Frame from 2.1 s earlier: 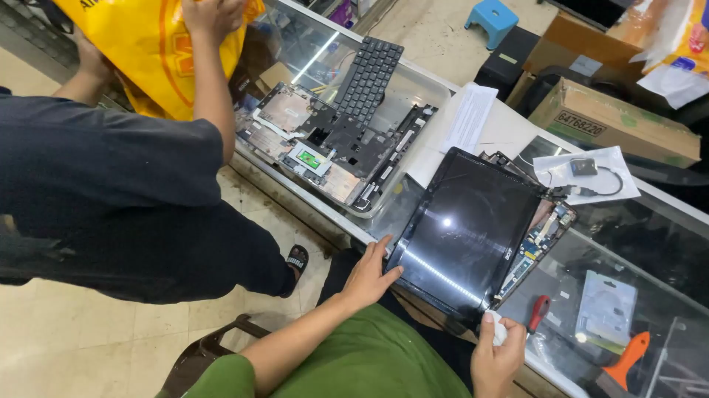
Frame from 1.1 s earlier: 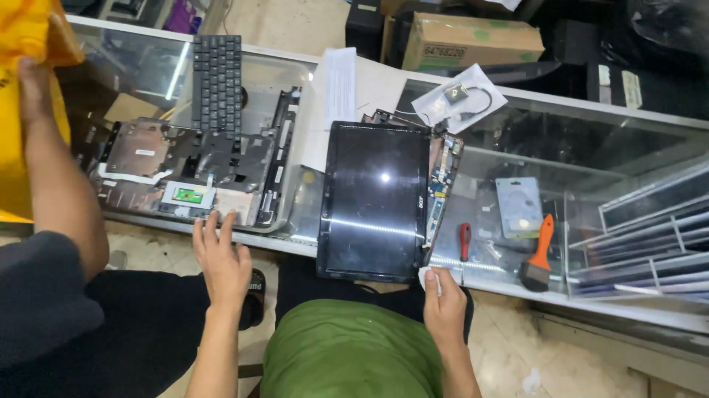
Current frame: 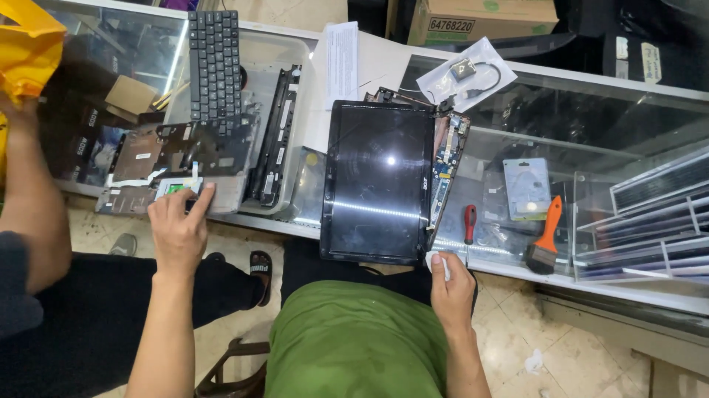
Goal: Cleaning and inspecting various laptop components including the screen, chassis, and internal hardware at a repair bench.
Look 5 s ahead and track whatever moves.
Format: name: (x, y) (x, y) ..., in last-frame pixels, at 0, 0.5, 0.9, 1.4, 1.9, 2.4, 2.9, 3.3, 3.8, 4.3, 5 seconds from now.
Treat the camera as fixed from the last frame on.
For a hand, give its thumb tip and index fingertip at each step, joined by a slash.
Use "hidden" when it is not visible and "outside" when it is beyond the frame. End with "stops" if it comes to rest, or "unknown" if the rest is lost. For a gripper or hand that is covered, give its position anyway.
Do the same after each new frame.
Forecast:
dark gray laptop palmrest cover: (179, 164) (169, 148) (185, 123) (343, 191) (341, 192) (336, 205) (345, 205) (348, 211) (343, 212) (351, 215) (359, 222)
crumpled white tissue: (436, 262) (446, 262) (460, 249) (416, 239) (396, 243) (423, 252) (437, 259) (435, 262) (410, 250) (411, 237) (397, 221)
left hand: (188, 201)/(209, 186) (182, 195)/(165, 194) (143, 189)/(128, 170) (276, 177)/(274, 162) (276, 189)/(278, 174) (279, 190)/(283, 178) (331, 241)/(331, 207) (330, 237)/(342, 218) (326, 237)/(334, 215) (337, 240)/(346, 218) (344, 245)/(355, 222)
right hand: (438, 259)/(431, 261) (448, 258)/(439, 265) (470, 255)/(458, 236) (411, 242)/(414, 230) (393, 257)/(392, 253) (418, 253)/(421, 250) (432, 257)/(434, 255) (432, 262)/(433, 261) (406, 248)/(407, 249) (407, 236)/(407, 236) (393, 220)/(393, 220)

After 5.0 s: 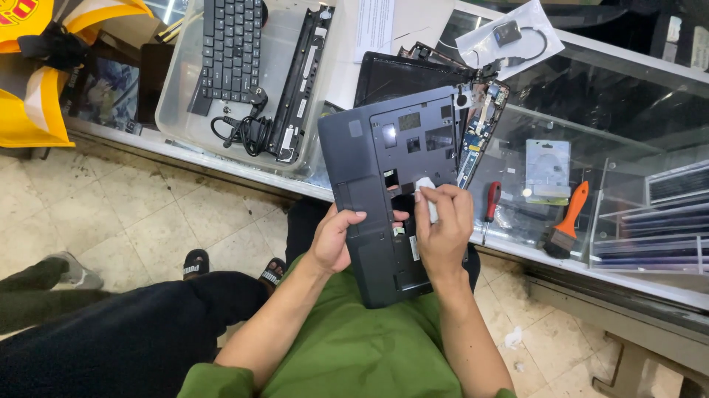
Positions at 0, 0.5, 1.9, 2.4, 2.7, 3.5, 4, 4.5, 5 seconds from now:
crumpled white tissue: (427, 193) (423, 194) (407, 208) (403, 210) (402, 210) (400, 208) stops
left hand: (368, 214)/(381, 190) (375, 214)/(382, 191) (357, 200)/(374, 187) (354, 198)/(375, 190) (353, 197)/(377, 193) (350, 196)/(378, 194) stops
right hand: (422, 192)/(422, 192) (419, 192)/(419, 189) (403, 209)/(403, 205) (396, 211)/(397, 207) (396, 211)/(396, 207) (393, 211)/(393, 207) stops

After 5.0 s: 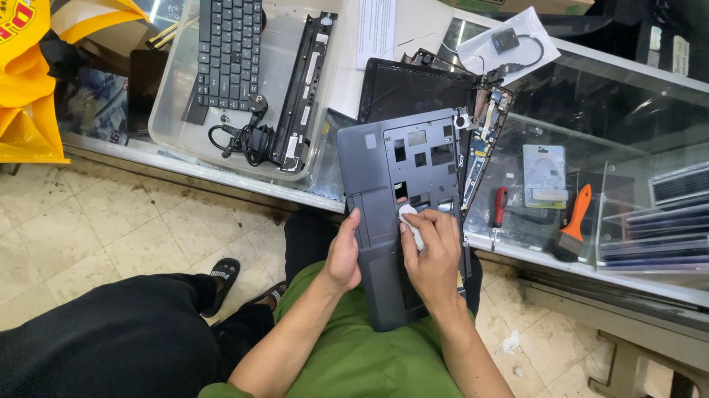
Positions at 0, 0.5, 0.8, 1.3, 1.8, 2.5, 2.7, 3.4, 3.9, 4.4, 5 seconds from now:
dark gray laptop palmrest cover: (402, 206) (398, 204) (404, 204) (387, 199) (434, 190) (440, 162) (446, 164) (420, 164) (410, 154) (405, 157) (400, 177)
crumpled white tissue: (410, 219) (404, 226) (368, 214) (474, 176) (501, 217) (499, 193) (509, 197) (481, 195) (470, 183) (459, 194) (421, 283)
left hand: (358, 204)/(389, 203) (351, 202)/(385, 198) (343, 199)/(380, 196) (325, 189)/(362, 174) (357, 175)/(360, 156) (337, 203)/(334, 187) (349, 192)/(339, 175) (337, 198)/(340, 194) (358, 215)/(342, 193) (361, 221)/(338, 202) (352, 205)/(363, 220)
right hand: (406, 223)/(404, 217) (401, 229)/(397, 223) (369, 226)/(362, 222) (498, 167)/(480, 169) (476, 213)/(499, 220) (477, 183)/(492, 194) (490, 186)/(506, 197) (464, 186)/(477, 196) (458, 174)/(469, 187) (448, 186)/(457, 197) (393, 272)/(420, 287)

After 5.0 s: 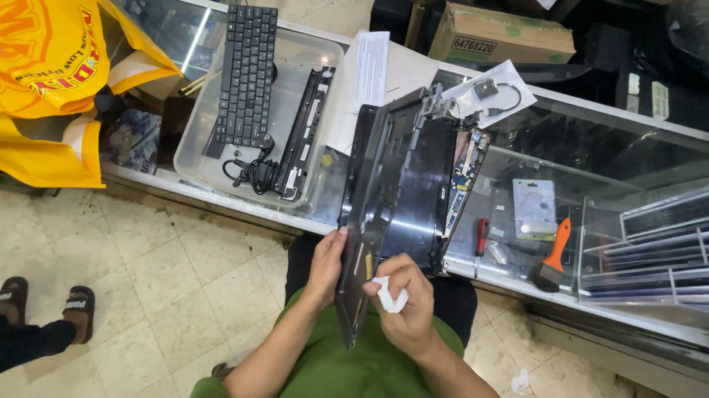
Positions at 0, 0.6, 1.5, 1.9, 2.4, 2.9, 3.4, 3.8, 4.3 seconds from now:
dark gray laptop palmrest cover: (382, 205) (369, 179) (381, 168) (374, 161) (378, 145) (385, 159) (393, 182) (397, 193) (411, 206)
crumpled white tissue: (390, 295) (446, 262) (446, 254) (442, 239) (380, 250) (464, 252) (353, 286) (372, 259) (477, 193)
left hand: (344, 228)/(354, 242) (313, 230)/(308, 231) (316, 224)/(307, 223) (308, 221)/(304, 219) (317, 212)/(315, 211) (321, 215)/(321, 215) (362, 240)/(400, 248) (357, 238)/(398, 272) (365, 250)/(409, 286)
right hand: (366, 285)/(389, 299) (424, 248)/(436, 245) (441, 237)/(435, 239) (443, 242)/(446, 236) (372, 255)/(374, 249) (459, 252)/(467, 246) (352, 299)/(351, 292) (364, 265)/(363, 263) (482, 188)/(491, 184)

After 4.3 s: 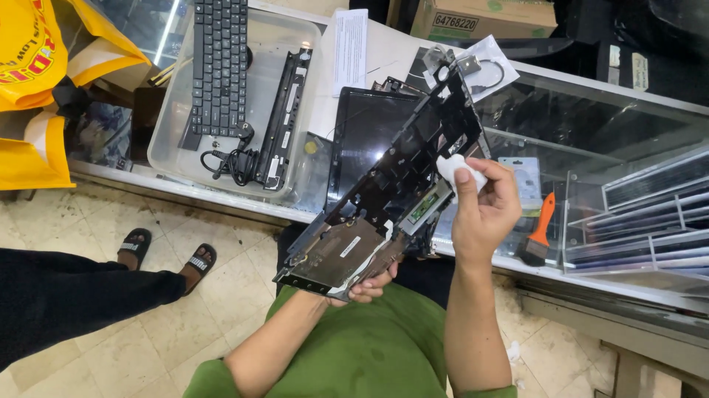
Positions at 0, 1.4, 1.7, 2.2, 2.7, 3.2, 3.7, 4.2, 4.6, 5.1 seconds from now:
dark gray laptop palmrest cover: (393, 190) (389, 215) (398, 213) (396, 197) (390, 198) (391, 170) (403, 168) (408, 167) (373, 150) (378, 160)
crumpled white tissue: (456, 172) (438, 198) (424, 203) (446, 209) (432, 227) (435, 234) (439, 220) (417, 234) (397, 247) (389, 249)
left hand: (349, 237)/(395, 270) (361, 256)/(391, 281) (349, 238)/(377, 285) (359, 258)/(374, 262) (359, 231)/(353, 233) (347, 225)/(320, 214) (339, 221)/(336, 213) (373, 219)/(352, 194) (391, 215)/(401, 180) (358, 211)/(389, 183)
right hand: (461, 168)/(469, 162) (435, 190)/(439, 181) (417, 199)/(422, 190) (457, 209)/(463, 200) (450, 223)/(427, 212) (426, 229)/(417, 227) (451, 224)/(433, 220) (448, 230)/(434, 227) (390, 253)/(399, 232) (363, 257)/(382, 228)

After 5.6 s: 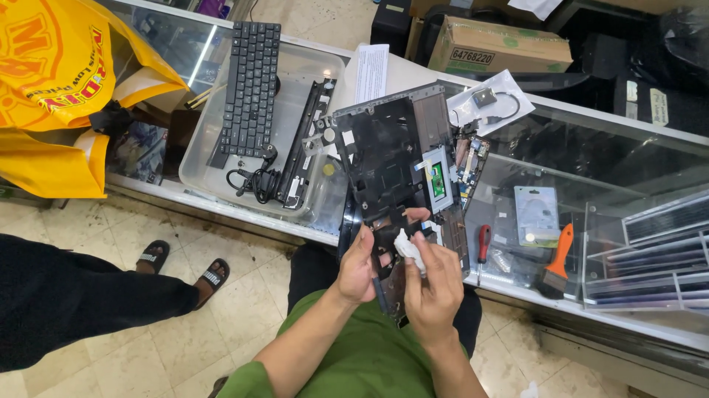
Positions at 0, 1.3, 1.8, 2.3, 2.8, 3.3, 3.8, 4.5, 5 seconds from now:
dark gray laptop palmrest cover: (401, 188) (405, 204) (407, 210) (416, 225) (410, 224) (409, 224) (396, 229) (389, 227) (325, 193)
crumpled white tissue: (409, 249) (394, 214) (404, 206) (417, 179) (402, 208) (423, 246) (470, 237) (444, 244) (478, 263)
left hand: (370, 230)/(416, 213) (362, 236)/(368, 209) (363, 234)/(368, 208) (361, 239)/(372, 210) (361, 238)/(372, 211) (358, 234)/(368, 206) (334, 232)/(351, 197) (329, 232)/(344, 196) (278, 212)/(298, 183)
right hand: (413, 256)/(418, 237) (393, 224)/(390, 209) (407, 207)/(405, 198) (422, 178)/(419, 170) (402, 211)/(399, 204) (423, 239)/(420, 237) (452, 247)/(476, 222) (439, 245)/(436, 236) (508, 254)/(481, 255)

